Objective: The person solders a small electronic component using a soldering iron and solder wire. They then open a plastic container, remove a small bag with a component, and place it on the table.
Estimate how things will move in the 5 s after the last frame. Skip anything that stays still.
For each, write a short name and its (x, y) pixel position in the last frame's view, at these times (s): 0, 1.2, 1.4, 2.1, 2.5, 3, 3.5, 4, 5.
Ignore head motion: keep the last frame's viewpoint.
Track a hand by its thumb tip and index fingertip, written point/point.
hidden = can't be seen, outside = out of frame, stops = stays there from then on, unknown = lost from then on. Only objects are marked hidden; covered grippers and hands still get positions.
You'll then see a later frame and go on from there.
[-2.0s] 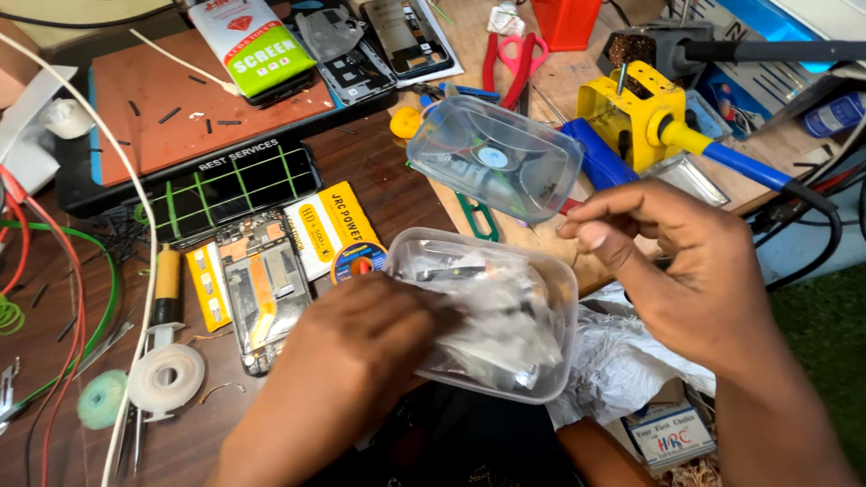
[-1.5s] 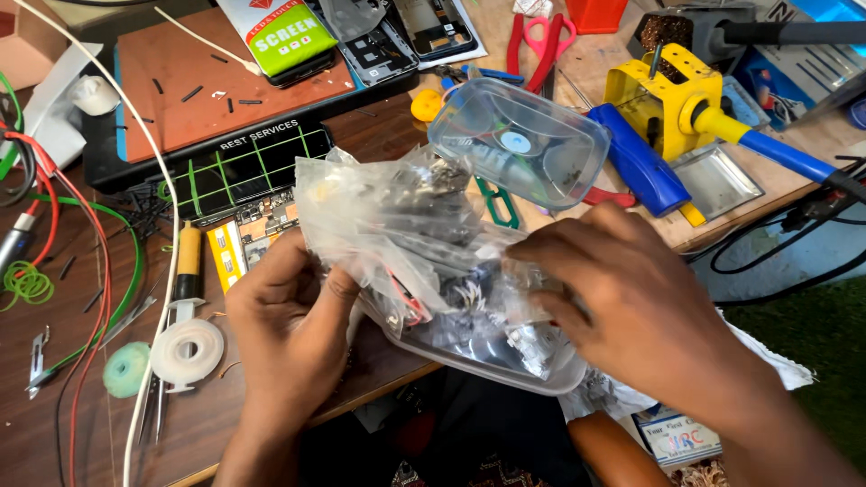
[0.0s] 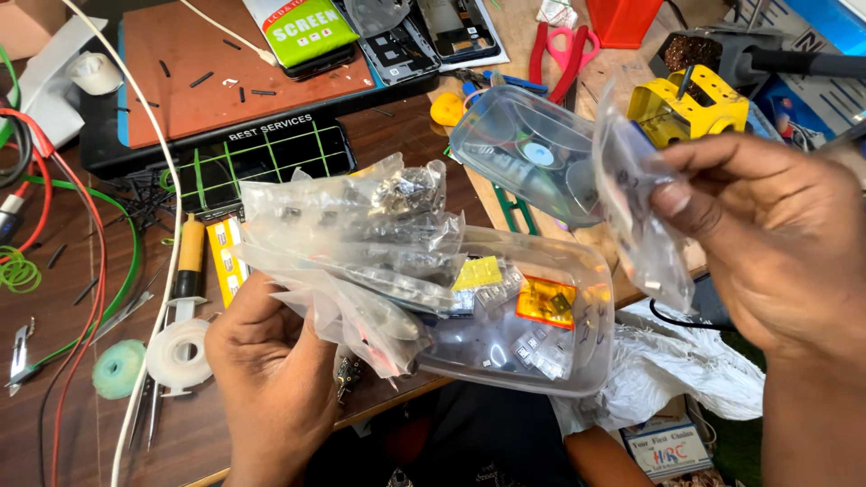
bunch of small clear parts bags: (359, 257) (365, 261) (358, 261) (345, 272) (326, 274) (310, 284) (319, 278) (329, 275) (464, 258)
zip bag with red and white label: (639, 203) (647, 221) (645, 230) (615, 241) (507, 346) (523, 350) (541, 354) stops
yellow component strip tray: (478, 273) (478, 273) (478, 273) (478, 273) (478, 273) (450, 264) (542, 199) (595, 225) (721, 242)
tiny metal charging connector: hidden hidden hidden hidden hidden hidden (507, 229) (560, 255) hidden
left hand: (334, 293)/(337, 258) (342, 293)/(349, 265) (339, 299)/(343, 267) (321, 307)/(329, 278) (303, 312)/(313, 287) (287, 325)/(291, 283) (297, 321)/(307, 291) (311, 314)/(318, 281) (387, 305)/(382, 263)
right hand: (666, 200)/(661, 167) (671, 237)/(628, 205) (666, 236)/(634, 198) (631, 251)/(605, 208) (578, 303)/(521, 286) (455, 285)/(452, 263) (568, 197)/(555, 154) (645, 216)/(612, 178) (788, 236)/(766, 199)

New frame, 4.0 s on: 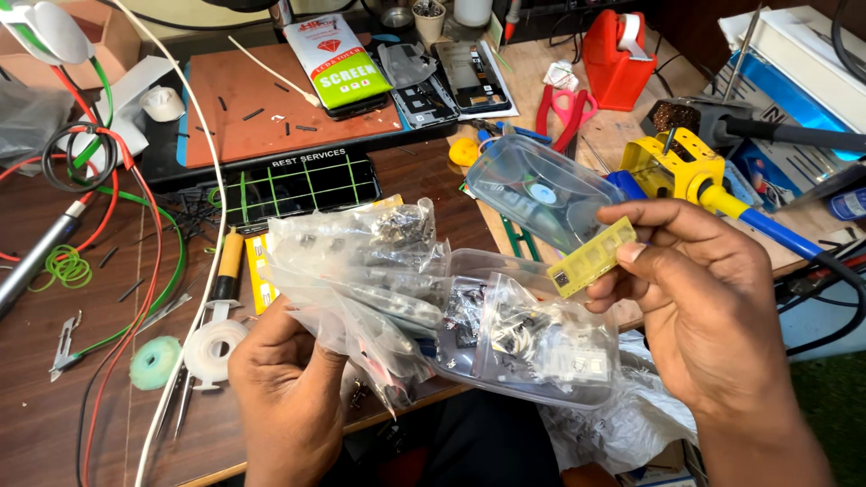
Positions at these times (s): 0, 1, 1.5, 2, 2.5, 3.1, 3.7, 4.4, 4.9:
clear plastic container: (528, 329) (528, 329) (528, 329) (553, 343) (539, 349) (526, 343) (526, 327) (517, 318) (546, 323)
translucent blue-grey container lid: (543, 192) (543, 192) (543, 192) (537, 189) (564, 276) (530, 297) (531, 289) (522, 290) (545, 297)
bunch of small clear parts bags: (360, 284) (482, 271) (548, 323) (557, 329) (533, 332) hidden hidden hidden hidden
yellow component strip tray: (593, 257) (702, 277) (715, 269) (693, 305) (664, 353) (604, 384) (659, 388) (630, 387) (649, 372)
left hand: (343, 316)/(349, 290) (415, 307)/(413, 271) (497, 318)/(538, 257) (530, 362)/(535, 273) (521, 328)/(468, 232) (487, 313)/(469, 217) (483, 377)/(562, 228) (426, 351)/(472, 248) (446, 370)/(489, 291)
right hand: (634, 247)/(607, 215) (754, 270)/(735, 238) (679, 252)/(677, 248) (564, 206)/(588, 146) (604, 346)/(605, 299) (559, 346)/(560, 327) (575, 381)/(623, 324) (564, 378)/(596, 320) (600, 363)/(616, 298)

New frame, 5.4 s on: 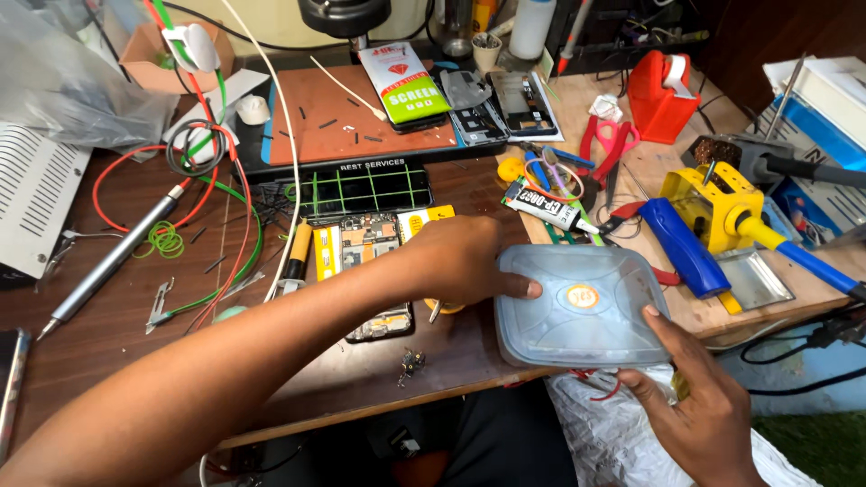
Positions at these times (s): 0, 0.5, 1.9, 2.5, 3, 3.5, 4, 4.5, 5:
yellow component strip tray: (679, 386) (663, 380) hidden (623, 119) (478, 403) (457, 371) (434, 379) (396, 369) (356, 329)
tiny metal charging connector: hidden hidden hidden hidden hidden (447, 402) (433, 412) (398, 401) (363, 358)
left hand: (526, 298)/(484, 274) (526, 305)/(514, 244) unknown

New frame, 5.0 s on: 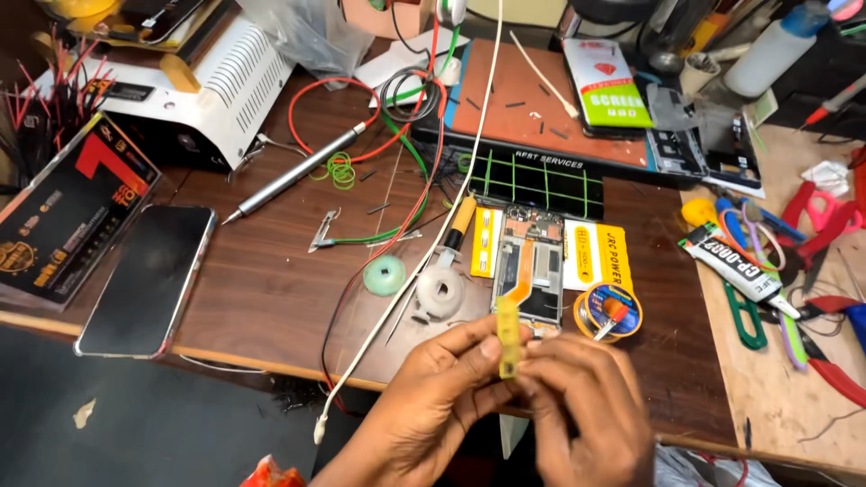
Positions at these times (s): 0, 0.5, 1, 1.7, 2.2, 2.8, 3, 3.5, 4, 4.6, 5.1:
yellow component strip tray: (509, 335) (482, 295) (474, 281) (478, 302) (466, 287) (459, 278) (471, 284) (576, 313) (464, 333) (457, 337) (457, 337)
clear plastic cover strip: hidden hidden hidden hidden (470, 340) (674, 356) (681, 365) stops
tiny metal charging connector: (509, 367) (495, 322) (484, 306) (486, 330) (474, 313) (469, 302) (483, 308) (534, 348) (593, 394) (691, 355) (665, 403)
left hand: (488, 345)/(517, 332) (468, 304)/(496, 290) (455, 284)/(485, 269) (466, 304)/(499, 288) (447, 288)/(476, 275) (438, 283)/(467, 263) (456, 286)/(481, 266) (559, 339)/(576, 298) (465, 359)/(479, 321) (511, 408)/(546, 364) (525, 410)/(552, 374)
right hand: (527, 374)/(533, 363) (510, 370)/(519, 364) (495, 365)/(542, 325) (500, 323)/(507, 315) (470, 367)/(478, 363) (710, 356)/(732, 354) (721, 365)/(748, 334) (627, 336)/(562, 331) (633, 397)/(578, 348) (728, 415)/(706, 371) (691, 422)/(662, 389)

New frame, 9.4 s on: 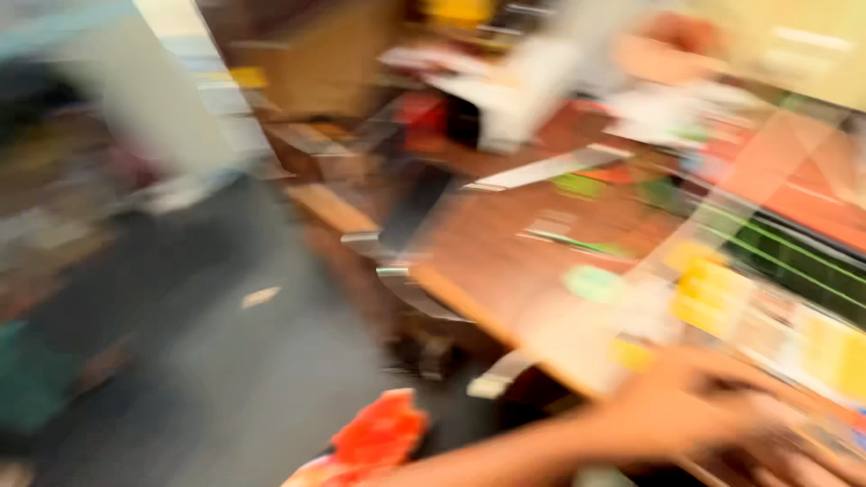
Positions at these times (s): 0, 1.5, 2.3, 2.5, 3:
small dark circuit board: hidden (791, 463) (793, 462) (793, 460) (783, 485)
left hand: outside (791, 456)/(803, 441) (789, 447)/(800, 433) (790, 443)/(801, 431) (787, 477)/(787, 471)
right hand: (780, 431)/(770, 412) (793, 485)/(798, 459) outside/(787, 464) outside/(806, 472) outside

